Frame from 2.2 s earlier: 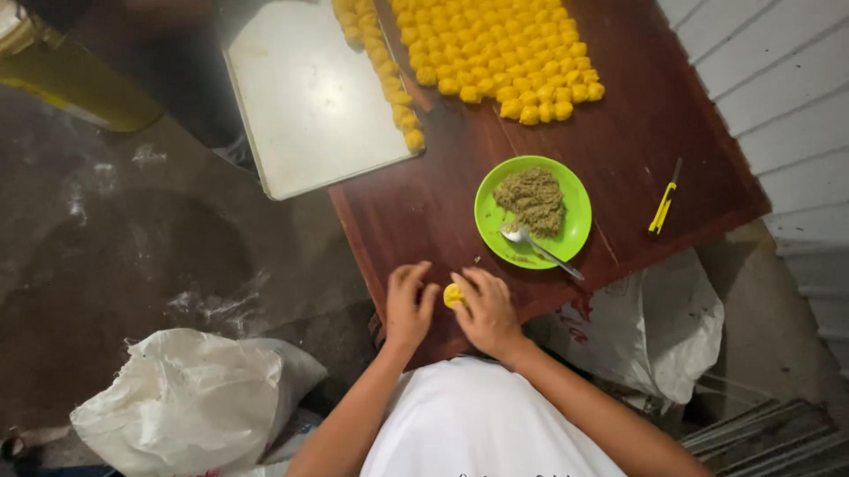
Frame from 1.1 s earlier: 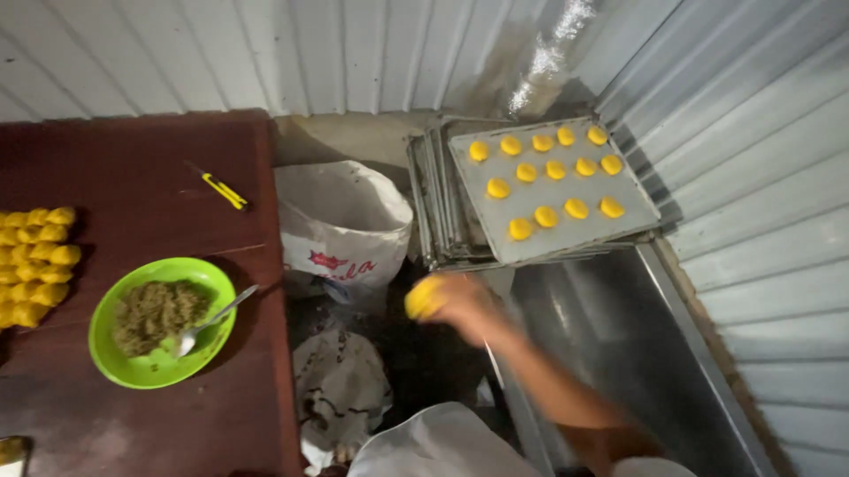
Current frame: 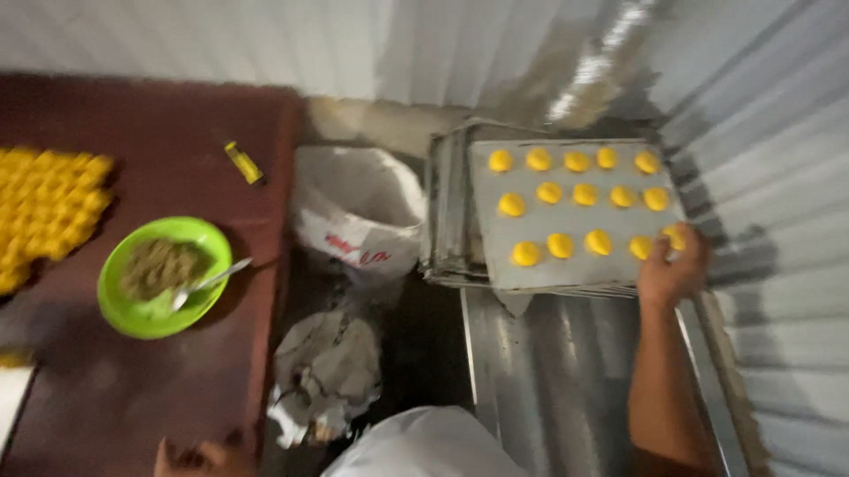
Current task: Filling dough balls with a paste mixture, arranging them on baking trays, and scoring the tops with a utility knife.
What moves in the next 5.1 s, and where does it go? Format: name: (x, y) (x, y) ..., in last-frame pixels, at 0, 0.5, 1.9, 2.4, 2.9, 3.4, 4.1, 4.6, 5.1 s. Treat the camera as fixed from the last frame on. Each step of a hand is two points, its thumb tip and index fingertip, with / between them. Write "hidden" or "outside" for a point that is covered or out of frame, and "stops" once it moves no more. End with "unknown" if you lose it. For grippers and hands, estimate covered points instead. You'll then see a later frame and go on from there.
filled yellow dough ball: (675, 236) hidden hidden hidden (150, 303) stops
metal baking tray: (581, 215) (581, 215) (577, 237) (579, 242) (424, 197) (204, 354) (216, 388) stops
green bowl of paste: (165, 277) (165, 277) (165, 277) (161, 277) (157, 215) stops
yellow utility knife: (243, 162) (243, 162) (243, 162) (243, 162) (243, 162) (243, 162) (243, 162) (243, 162) (248, 141)
left hand: (213, 431)/(182, 429) (205, 423)/(173, 414) (272, 372)/(264, 348) (100, 339)/(141, 315) (106, 292)/(148, 276) outside outside outside (210, 433)/(170, 430)
right hand: (665, 242)/(680, 227) (533, 219)/(532, 201) (547, 337)/(551, 318) (600, 354)/(590, 348) (493, 348)/(496, 346) (342, 356)/(319, 364) (337, 322)/(331, 305) (307, 257)/(307, 251) (251, 149)/(257, 137)

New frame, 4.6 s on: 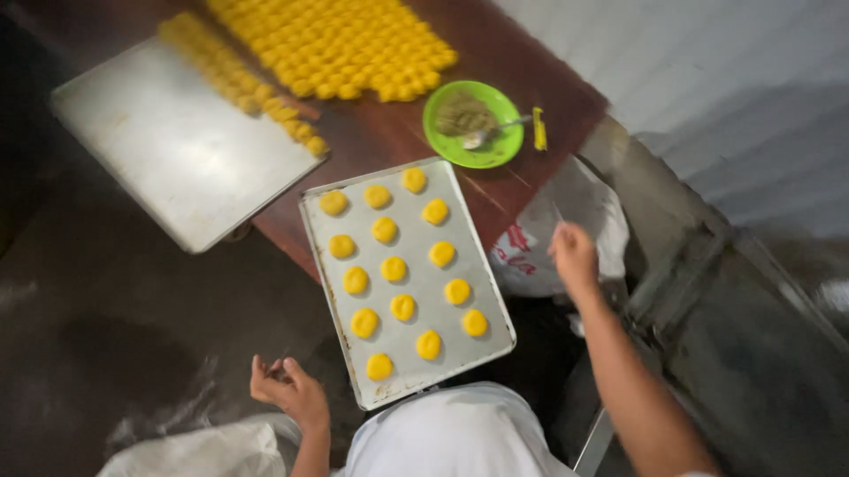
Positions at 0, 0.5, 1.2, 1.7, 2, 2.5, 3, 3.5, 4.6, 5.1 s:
yellow utility knife: (539, 127) (542, 115) (522, 202) (465, 225) (473, 239) (457, 228) (459, 189) (461, 185) (442, 195) (435, 197)
left hand: (291, 366)/(258, 361) (446, 312)/(424, 287) (438, 214)/(439, 194) (442, 216)/(437, 208) (442, 215)/(434, 208) (435, 222)/(431, 210) (421, 191)/(415, 175) (384, 209)/(375, 189) (419, 180)/(411, 171) (413, 188)/(409, 178)
right hand: (558, 238)/(557, 233) (539, 122)/(549, 117) (526, 211)/(523, 199) (468, 237)/(453, 206) (478, 252)/(461, 223) (467, 246)/(450, 214) (461, 200)/(448, 172) (461, 198)/(449, 169) (447, 203)/(431, 178) (440, 208)/(426, 186)

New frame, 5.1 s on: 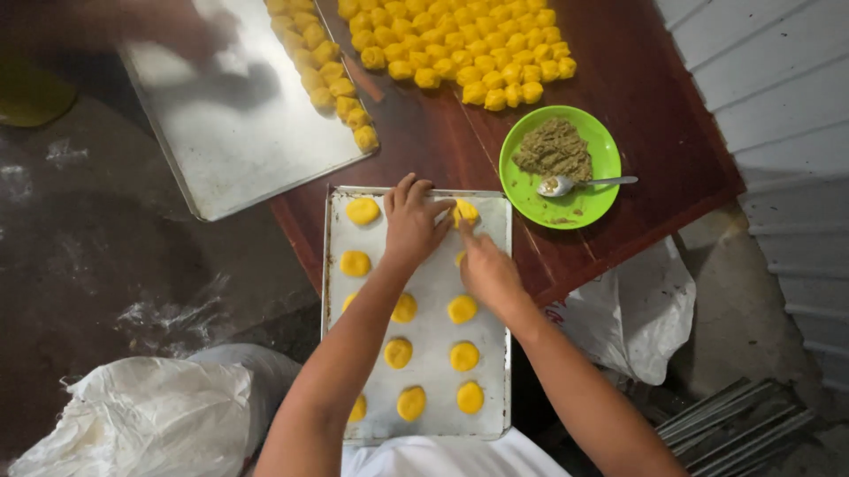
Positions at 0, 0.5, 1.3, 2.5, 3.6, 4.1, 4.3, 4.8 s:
yellow utility knife: (471, 242) (442, 245) (424, 245) (420, 252) (369, 247) (375, 290) (378, 285) (448, 286)
left hand: (450, 221)/(450, 209) (408, 216)/(405, 203) (403, 221)/(402, 211) (396, 259)/(371, 210) (348, 221)/(343, 211) (344, 271)/(338, 261) (348, 270)/(336, 250) (390, 328)/(364, 267)
right hand: (472, 259)/(465, 226) (442, 262)/(434, 224) (427, 263)/(418, 227) (418, 270)/(412, 230) (372, 262)/(362, 225) (380, 311)/(363, 273) (383, 305)/(368, 266) (446, 305)/(437, 265)

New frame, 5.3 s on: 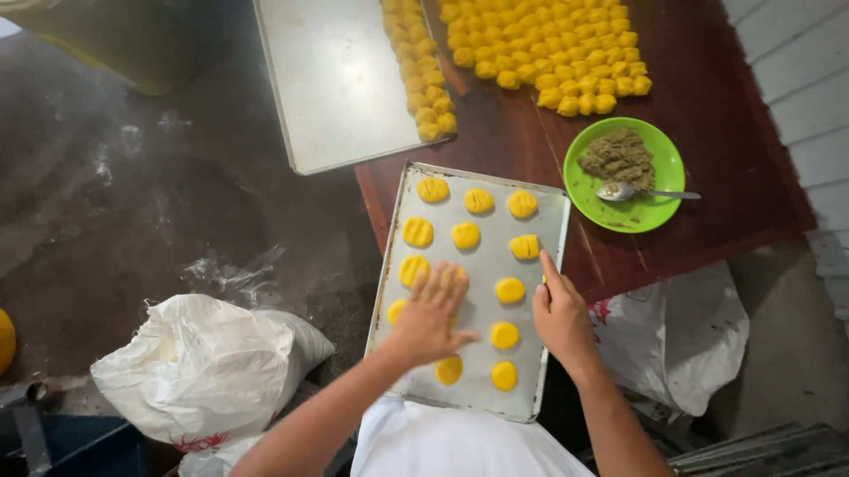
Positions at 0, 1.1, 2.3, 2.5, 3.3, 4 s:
yellow utility knife: (545, 276) (628, 309) (603, 313) (594, 314) (579, 308) (588, 308)
left hand: (475, 336)/(458, 276) (555, 354)/(543, 286) (509, 387)/(491, 322) (508, 409)/(494, 344) (426, 378)/(435, 348) (465, 380)/(436, 323)
right hand: (540, 292)/(540, 251) (621, 325)/(629, 284) (600, 329)/(599, 289) (594, 330)/(590, 290) (580, 327)/(574, 287) (585, 325)/(581, 284)

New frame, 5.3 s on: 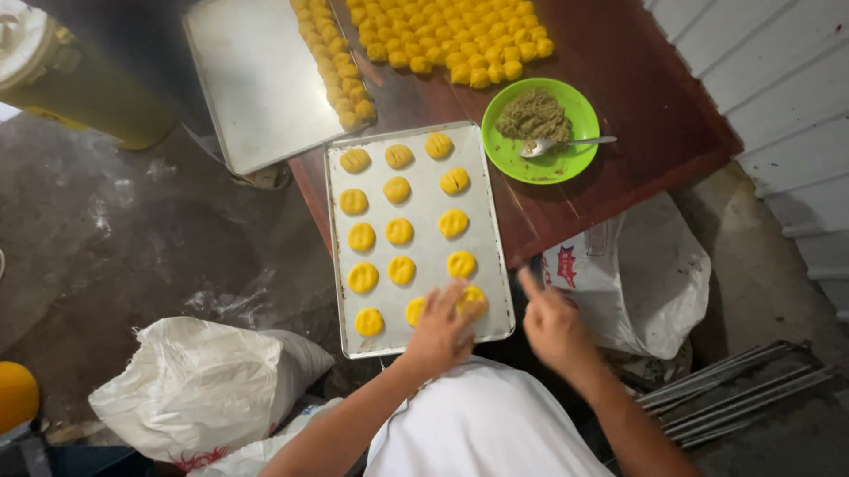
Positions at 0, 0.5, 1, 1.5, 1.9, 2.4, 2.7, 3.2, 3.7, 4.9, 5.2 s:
yellow utility knife: (533, 294) (492, 325) (488, 333) (494, 351) (484, 291) (480, 286) (482, 297) (482, 260) (471, 247) (417, 250) (414, 248)
left hand: (468, 341)/(483, 298) (475, 308)/(467, 290) (465, 309)/(460, 295) (459, 310)/(458, 298) (454, 274)/(452, 256) (457, 266)/(453, 253) (452, 270)/(450, 256) (442, 248)/(444, 230) (447, 223)/(445, 210) (394, 233)/(389, 223) (392, 232)/(386, 221)
right hand: (533, 308)/(521, 273) (497, 336)/(483, 302) (493, 343)/(480, 311) (498, 360)/(480, 327) (486, 304)/(474, 270) (487, 304)/(473, 268) (487, 312)/(474, 279) (485, 275)/(474, 244) (476, 261)/(465, 229) (423, 264)/(411, 233) (421, 266)/(408, 232)

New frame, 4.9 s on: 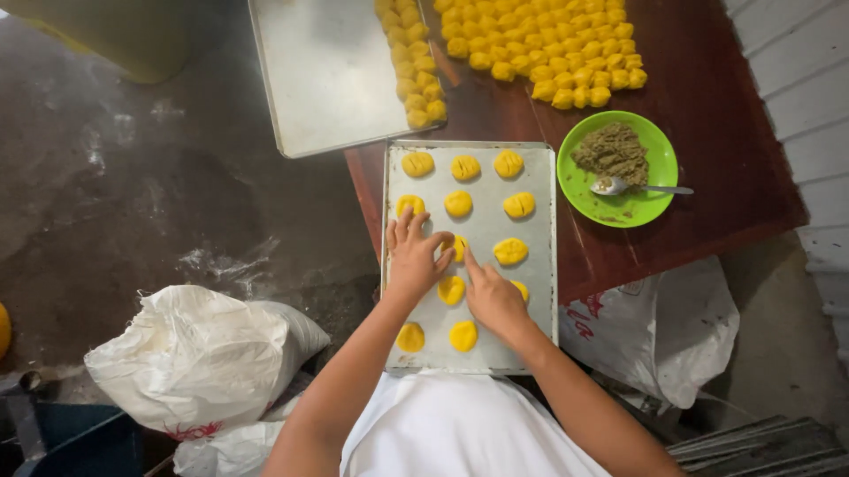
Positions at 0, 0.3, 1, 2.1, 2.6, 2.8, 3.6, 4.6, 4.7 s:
yellow utility knife: (474, 276) (471, 273) (478, 316) (458, 316) (494, 368) (484, 359) (477, 369) (445, 378) (436, 367)
left hand: (452, 253)/(448, 242) (449, 252)/(445, 239) (435, 259)/(438, 244) (439, 295)/(437, 284) (453, 326)/(455, 312) (464, 341)/(460, 328) (455, 344)/(451, 334) (408, 342)/(403, 335) (405, 343)/(401, 337)
right hand: (478, 291)/(468, 256) (475, 293)/(466, 254) (482, 334)/(470, 296) (462, 336)/(452, 300) (499, 383)/(485, 344) (492, 380)/(476, 343) (483, 387)/(467, 349) (451, 391)/(431, 358) (442, 384)/(424, 351)

